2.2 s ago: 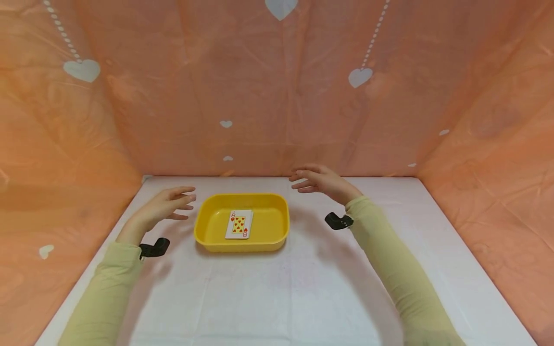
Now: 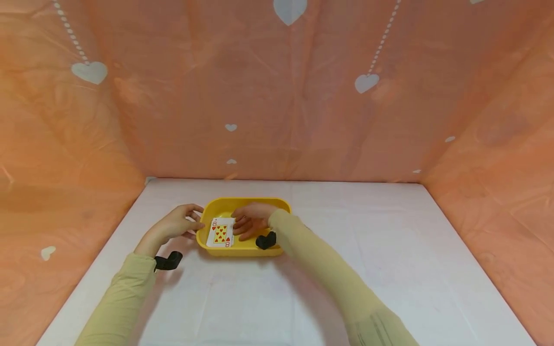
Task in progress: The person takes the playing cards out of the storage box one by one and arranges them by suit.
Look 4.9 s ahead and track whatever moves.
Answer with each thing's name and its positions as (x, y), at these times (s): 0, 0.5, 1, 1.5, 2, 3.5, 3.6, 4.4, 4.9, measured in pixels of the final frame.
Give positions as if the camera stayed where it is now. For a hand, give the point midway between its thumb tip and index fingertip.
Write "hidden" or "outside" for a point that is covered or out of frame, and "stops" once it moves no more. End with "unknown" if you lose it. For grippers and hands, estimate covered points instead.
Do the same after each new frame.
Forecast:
ten of hearts card: (221, 233) (221, 233) (221, 233) (229, 232) (233, 231) (239, 221) (242, 216) (307, 193) (316, 204)
right hand: (229, 219) (226, 227) (223, 230) (232, 228) (237, 225) (242, 214) (246, 208) (312, 188) (321, 199)

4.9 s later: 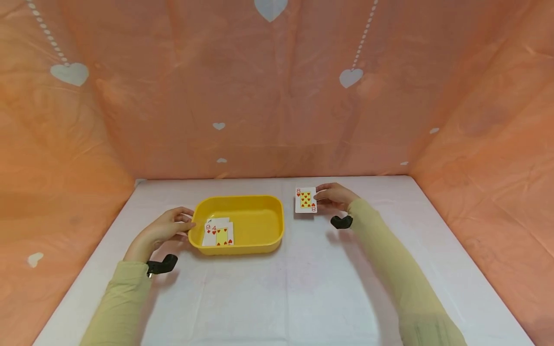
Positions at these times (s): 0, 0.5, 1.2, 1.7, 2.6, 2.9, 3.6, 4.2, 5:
ten of hearts card: (306, 200) (296, 206) stops
right hand: (311, 195) (301, 201) (302, 202) (306, 196) (270, 185) (255, 189) (231, 211) (223, 219) (222, 225)

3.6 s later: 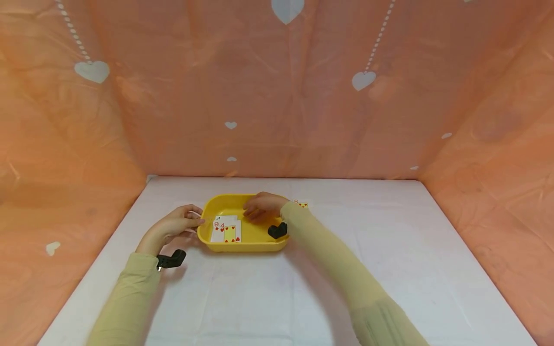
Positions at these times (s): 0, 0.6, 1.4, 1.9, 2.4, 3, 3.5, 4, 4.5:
four of hearts card: (229, 233) (228, 233) (228, 230) (236, 223) (257, 204) (303, 194) (326, 203) (327, 207) (325, 208)
right hand: (240, 209) (232, 217) (231, 223) (238, 211) (259, 192) (304, 183) (327, 193) (329, 198) (328, 199)

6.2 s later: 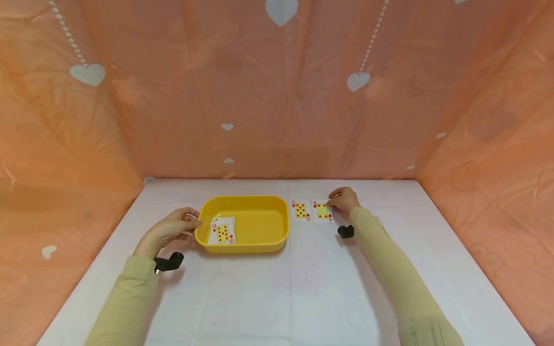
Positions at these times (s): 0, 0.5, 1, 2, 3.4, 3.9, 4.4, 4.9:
right hand: (325, 201) (326, 201) (329, 194) (260, 182) (224, 225) (226, 221) (225, 220) (228, 225)

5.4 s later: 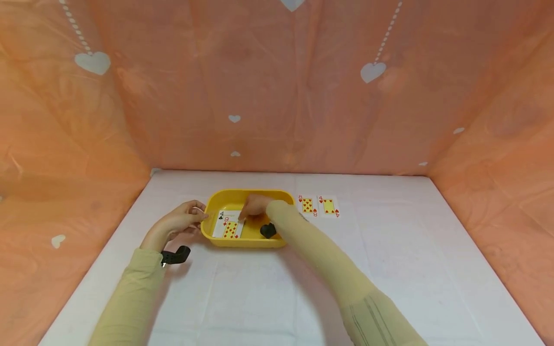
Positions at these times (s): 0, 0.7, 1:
ten of diamonds card: (230, 229) (235, 224) (241, 216)
right hand: (241, 220) (241, 217) (245, 207)

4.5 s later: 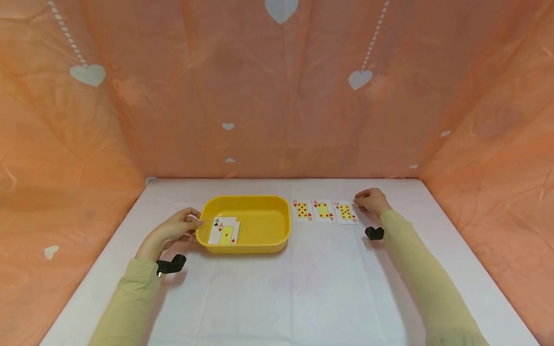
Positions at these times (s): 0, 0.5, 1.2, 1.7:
right hand: (352, 200) (350, 189) (323, 172) (274, 175)

